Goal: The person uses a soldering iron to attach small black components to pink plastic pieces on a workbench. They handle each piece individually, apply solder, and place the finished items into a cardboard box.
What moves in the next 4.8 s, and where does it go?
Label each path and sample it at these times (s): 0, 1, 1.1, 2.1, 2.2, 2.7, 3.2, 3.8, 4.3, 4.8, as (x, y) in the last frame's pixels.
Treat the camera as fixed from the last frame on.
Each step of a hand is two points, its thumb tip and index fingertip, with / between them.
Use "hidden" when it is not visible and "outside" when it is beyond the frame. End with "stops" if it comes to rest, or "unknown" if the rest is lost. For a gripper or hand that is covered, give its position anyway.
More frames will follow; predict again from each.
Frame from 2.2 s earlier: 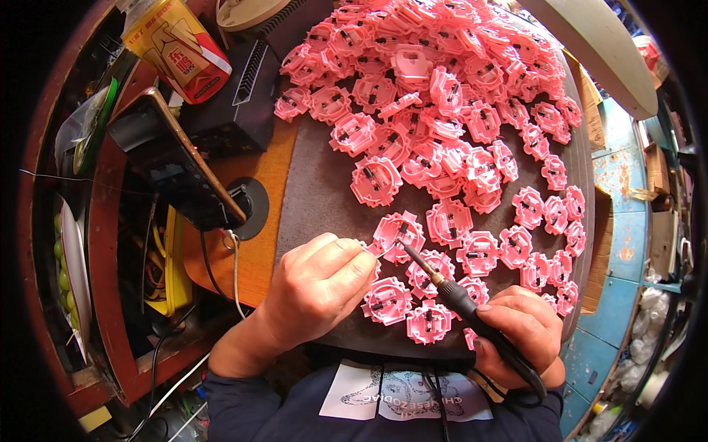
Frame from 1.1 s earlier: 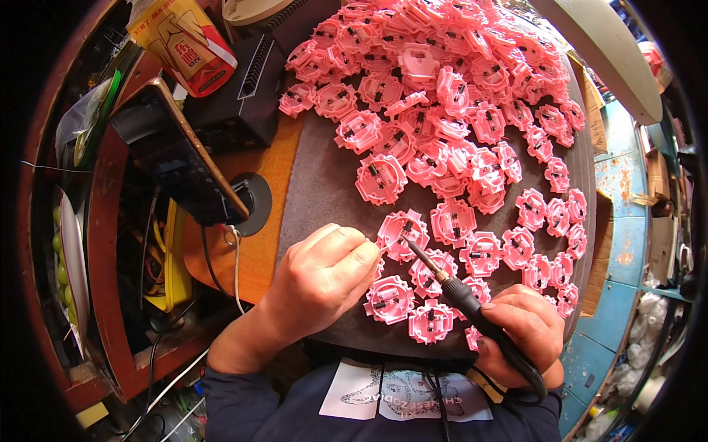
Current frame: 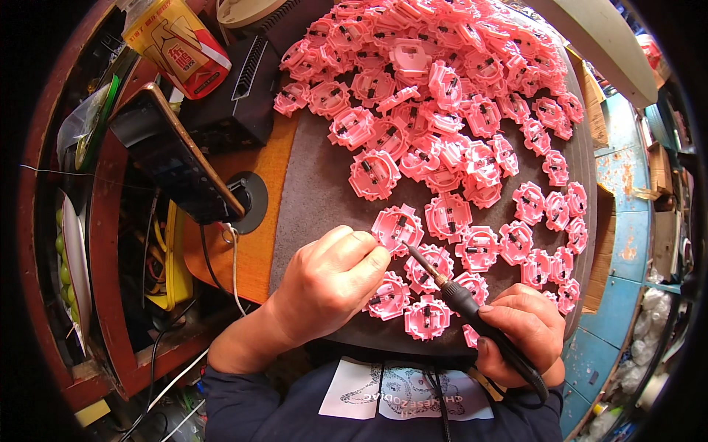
black soldering iron: (467, 306) (498, 321) (493, 320) (491, 323) (487, 327) (481, 329) (480, 330) (482, 328) (499, 325) (494, 326)
thin solder wire: (394, 250) (417, 273) (414, 272) (404, 277) (404, 281) (404, 281) (406, 280) (407, 279) (415, 277) (420, 275)
left hand: (376, 266)/(384, 257) (399, 285)/(413, 277) (395, 282)/(409, 273) (386, 288)/(396, 278) (388, 291)/(396, 281) (387, 293)/(395, 283) (390, 292)/(398, 282) (389, 289)/(396, 282) (399, 293)/(414, 279) (398, 291)/(413, 280)
right hand: (472, 338)/(480, 310) (499, 351)/(512, 324) (495, 350)/(508, 322) (496, 351)/(506, 327) (493, 353)/(501, 330) (488, 354)/(496, 331) (489, 354)/(496, 333) (489, 353)/(496, 329) (503, 353)/(515, 328) (500, 352)/(510, 328)

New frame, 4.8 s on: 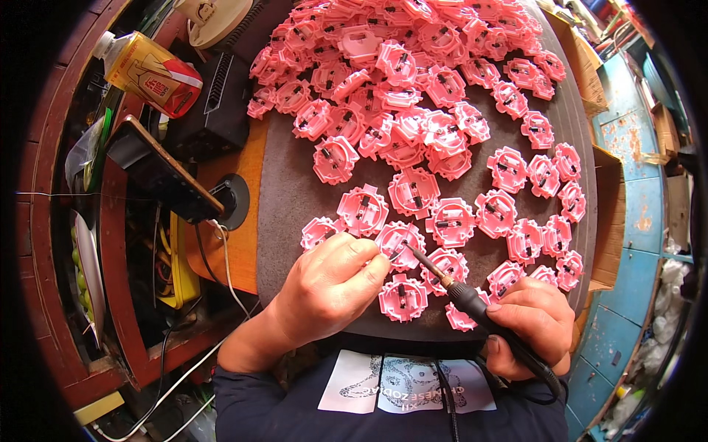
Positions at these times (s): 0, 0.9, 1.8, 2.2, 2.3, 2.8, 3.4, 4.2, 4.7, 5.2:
black soldering iron: (473, 306) (473, 305) (511, 323) (513, 328) (518, 322) (521, 289) (515, 282) (514, 282) (504, 283) (503, 283)
thin solder wire: (395, 255) (396, 254) (401, 266) (427, 279) (423, 269) (441, 228) (443, 226) (437, 223) stops
left hand: (376, 274)/(385, 261) (375, 268)/(388, 257) (384, 278)/(396, 269) (400, 288)/(419, 278) (399, 275)/(414, 268) (417, 244)/(431, 233) (417, 243)/(433, 229) (417, 235)/(429, 226) (411, 243)/(421, 231) (415, 239)/(424, 227)
right hand: (484, 334)/(490, 308) (482, 334)/(488, 308) (509, 357)/(527, 328) (511, 359)/(529, 334) (513, 355)/(532, 327) (518, 319)/(539, 293) (513, 313)/(533, 289) (512, 312)/(531, 290) (502, 313)/(521, 290) (502, 312)/(519, 290)

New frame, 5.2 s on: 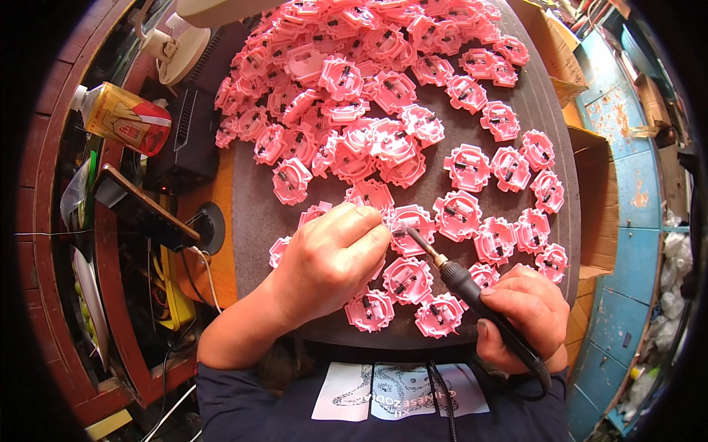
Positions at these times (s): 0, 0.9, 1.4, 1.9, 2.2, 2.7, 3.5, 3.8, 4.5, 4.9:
black soldering iron: (468, 288) (484, 285) (485, 291) (485, 296) (481, 296) (482, 295) (490, 292) (474, 280) (441, 261) (439, 260)
thin solder wire: (395, 230) (295, 278) (360, 260) (400, 247) (401, 246) (402, 245) (380, 242) (342, 213) (355, 216) (356, 214)
left hand: (379, 249)/(384, 237) (275, 276)/(268, 268) (205, 314)/(182, 324) (377, 266)/(389, 254) (378, 263)/(389, 252) (380, 262)/(390, 250) (363, 249)/(372, 241) (326, 227)/(327, 215) (342, 234)/(341, 223) (343, 230)/(343, 222)
right hand: (471, 317)/(483, 295) (486, 316)/(503, 291) (492, 321)/(508, 295) (488, 327)/(501, 301) (484, 326)/(496, 299) (485, 326)/(496, 301) (493, 323)/(510, 297) (475, 320)/(497, 291) (444, 304)/(456, 264) (445, 302)/(455, 264)

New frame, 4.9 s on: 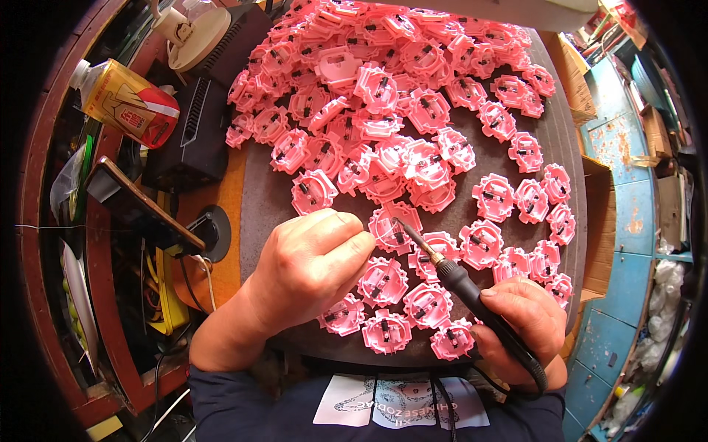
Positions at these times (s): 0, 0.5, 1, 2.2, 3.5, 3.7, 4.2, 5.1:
black soldering iron: (465, 288) (464, 291) (452, 291) (458, 304) (460, 304) (461, 303) (462, 302) (497, 344)
thin solder wire: (381, 235) (372, 234) (374, 234) (383, 244) (387, 242) (386, 240) (378, 235) (246, 341)
left hand: (364, 250)/(368, 243) (355, 251)/(361, 240) (356, 253)/(360, 243) (357, 261)/(364, 252) (364, 259)/(370, 249) (363, 257)/(370, 248) (361, 252)/(362, 242) (242, 344)/(234, 345)
right hand: (465, 328)/(483, 295) (460, 335)/(481, 298) (452, 333)/(470, 297) (464, 333)/(477, 311) (466, 334)/(479, 311) (467, 333)/(480, 310) (471, 331)/(484, 307) (503, 383)/(524, 353)

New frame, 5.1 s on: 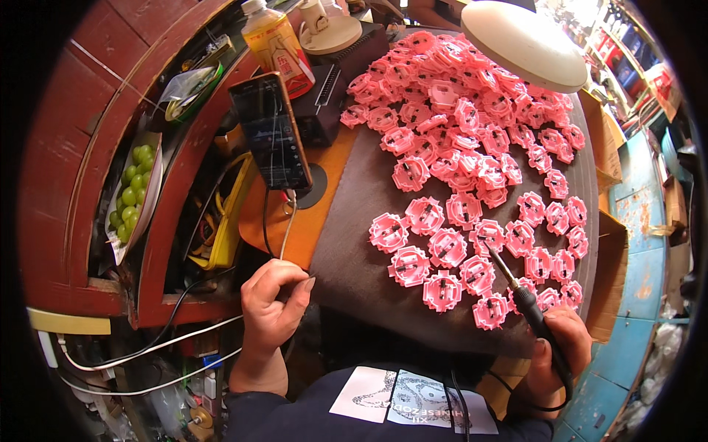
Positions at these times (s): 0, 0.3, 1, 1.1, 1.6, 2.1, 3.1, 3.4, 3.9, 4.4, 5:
black soldering iron: (529, 307) (527, 324) (514, 292) (501, 267) (457, 226) (454, 226) (461, 233) (460, 234) (461, 232) (453, 237) (452, 238)
thin solder wire: (316, 275) (387, 215) (400, 171) (389, 179) (389, 192) (393, 191) (399, 196) (401, 196) (400, 196) (393, 205) (396, 198)
pink plastic piece: (410, 173) (410, 173) (402, 186) stops
left hand: (309, 278)/(304, 275) (376, 221)/(369, 208) (389, 186)/(383, 176) (380, 192)/(375, 184) (377, 207)/(381, 193) (380, 207)/(385, 191) (385, 213)/(392, 195) (387, 213)/(394, 198) (386, 212)/(392, 196) (381, 221)/(383, 206) (384, 214)/(390, 201)
right hand: (532, 342)/(548, 319) (529, 359)/(545, 337) (512, 325)/(530, 301) (503, 306)/(519, 274) (469, 267)/(467, 225) (466, 265)/(463, 225) (477, 270)/(472, 228) (476, 272)/(471, 231) (476, 270)/(472, 228) (468, 274)/(464, 235) (467, 275)/(462, 236)

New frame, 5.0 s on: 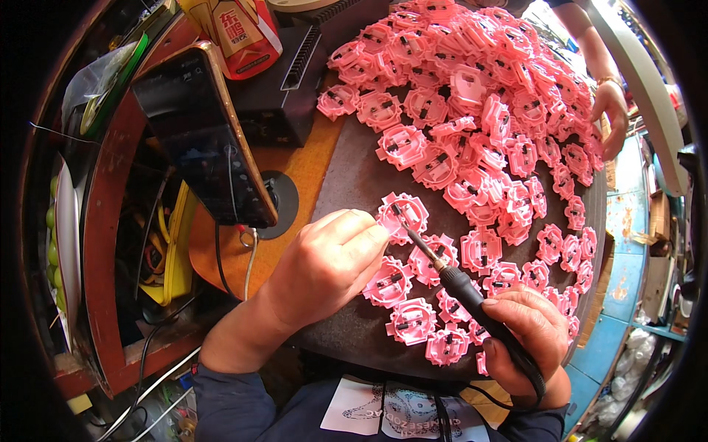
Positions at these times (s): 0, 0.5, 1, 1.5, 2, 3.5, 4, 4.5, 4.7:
black soldering iron: (469, 297) (504, 301) (535, 358) (512, 418) outside (589, 318) (580, 334) stops
thin solder wire: (394, 229) (365, 249) (274, 343) hidden hidden hidden hidden hidden hidden
pink plastic piece: (573, 328) (573, 328) (573, 328) (573, 328) (573, 328) (580, 339) (583, 356) (584, 364) (582, 363)
left hand: (377, 246)/(387, 235) (339, 267)/(341, 263) (267, 348)/(263, 349) (292, 286)/(289, 285) (289, 278)/(288, 270) (540, 348)/(554, 336) (537, 355)/(548, 349) (538, 367)/(559, 356) (541, 362)/(558, 354)
right hand: (481, 339)/(486, 304) (508, 357)/(525, 315) (539, 412)/(563, 367) outside/(531, 427) outside (564, 341)/(581, 337) (551, 354)/(572, 353) (551, 362)/(570, 362) (552, 361)/(570, 359)

